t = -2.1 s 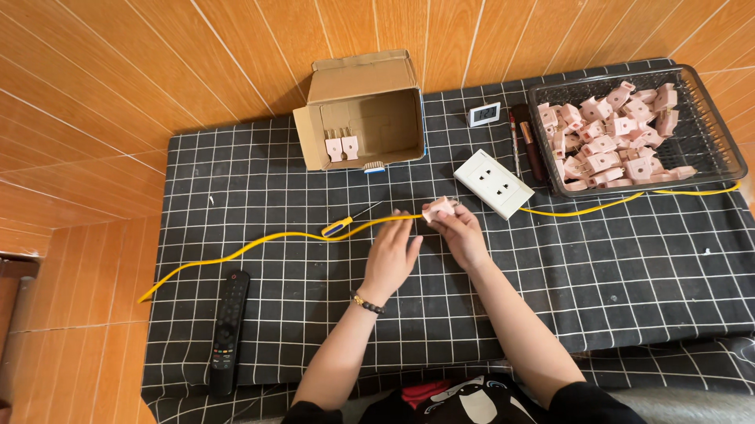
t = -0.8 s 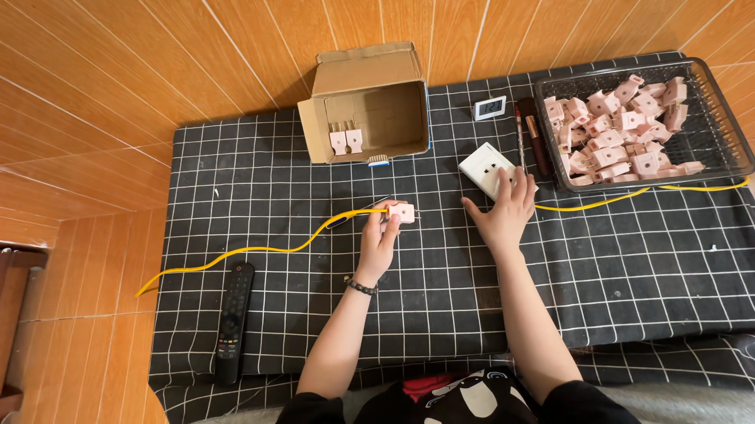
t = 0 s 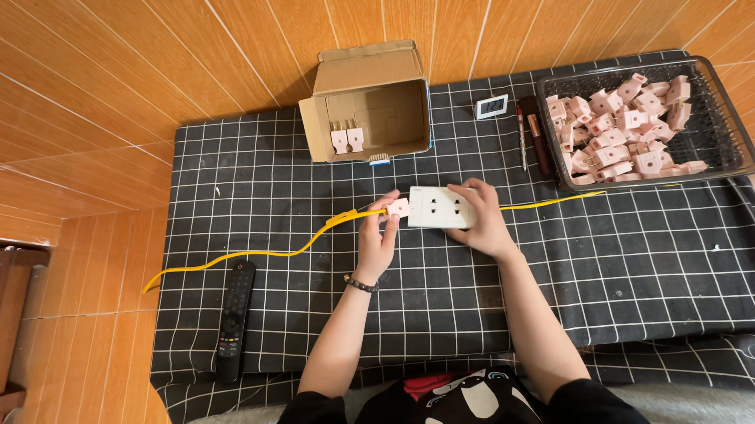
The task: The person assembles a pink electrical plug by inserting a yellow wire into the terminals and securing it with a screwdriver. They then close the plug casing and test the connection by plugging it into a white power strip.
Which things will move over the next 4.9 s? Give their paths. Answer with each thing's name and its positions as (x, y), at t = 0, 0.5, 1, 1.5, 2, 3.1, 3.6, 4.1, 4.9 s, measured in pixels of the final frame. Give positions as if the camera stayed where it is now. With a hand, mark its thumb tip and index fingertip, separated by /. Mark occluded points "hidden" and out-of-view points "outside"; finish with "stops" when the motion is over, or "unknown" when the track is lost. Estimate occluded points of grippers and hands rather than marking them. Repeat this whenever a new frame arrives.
pink plug with yellow wire: (398, 208) (414, 216) (424, 205) (414, 212) (423, 213) (425, 221) stops
white power strip: (445, 207) (438, 221) stops
left hand: (397, 213)/(396, 199) (421, 219)/(420, 204) (430, 210)/(433, 196) (418, 212)/(420, 201) (429, 220)/(430, 207) (434, 245)/(428, 205) stops
right hand: (443, 232)/(446, 184) (437, 248)/(432, 200) (428, 247)/(435, 197) (430, 248)/(436, 198) (431, 248)/(437, 199) (444, 250)/(452, 193) stops

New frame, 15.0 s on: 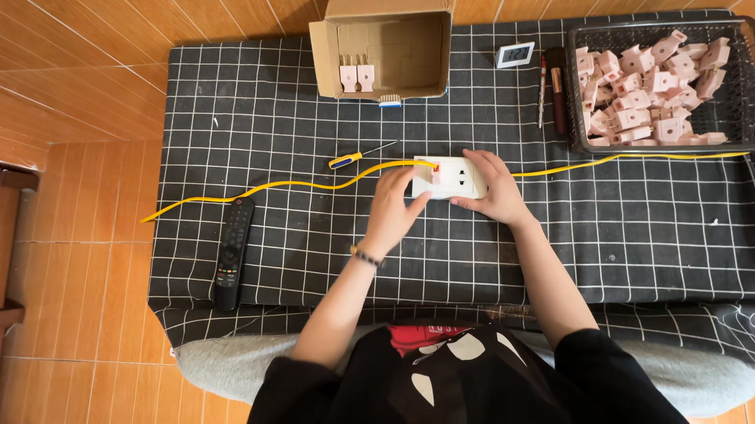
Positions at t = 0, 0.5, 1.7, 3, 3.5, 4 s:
pink plug with yellow wire: (435, 173) (458, 163) (467, 167) (464, 174) stops
left hand: (430, 194)/(421, 173) (469, 170)/(467, 155) (479, 174)/(477, 158) (369, 381)/(403, 382) unknown

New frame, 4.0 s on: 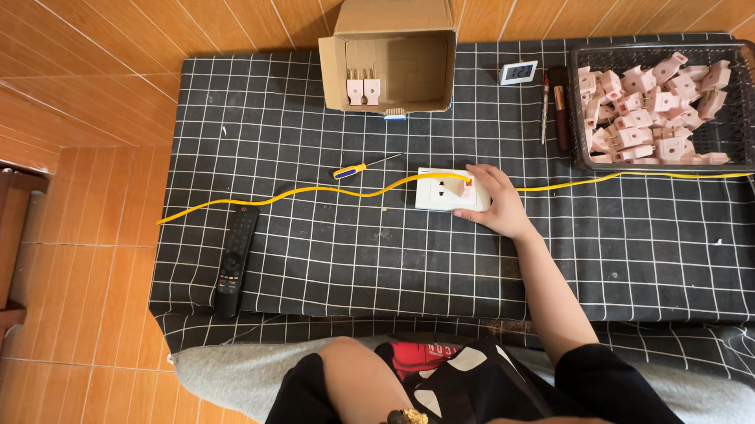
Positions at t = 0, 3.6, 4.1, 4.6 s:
left hand: (373, 422)/(367, 414) outside/(461, 413) unknown

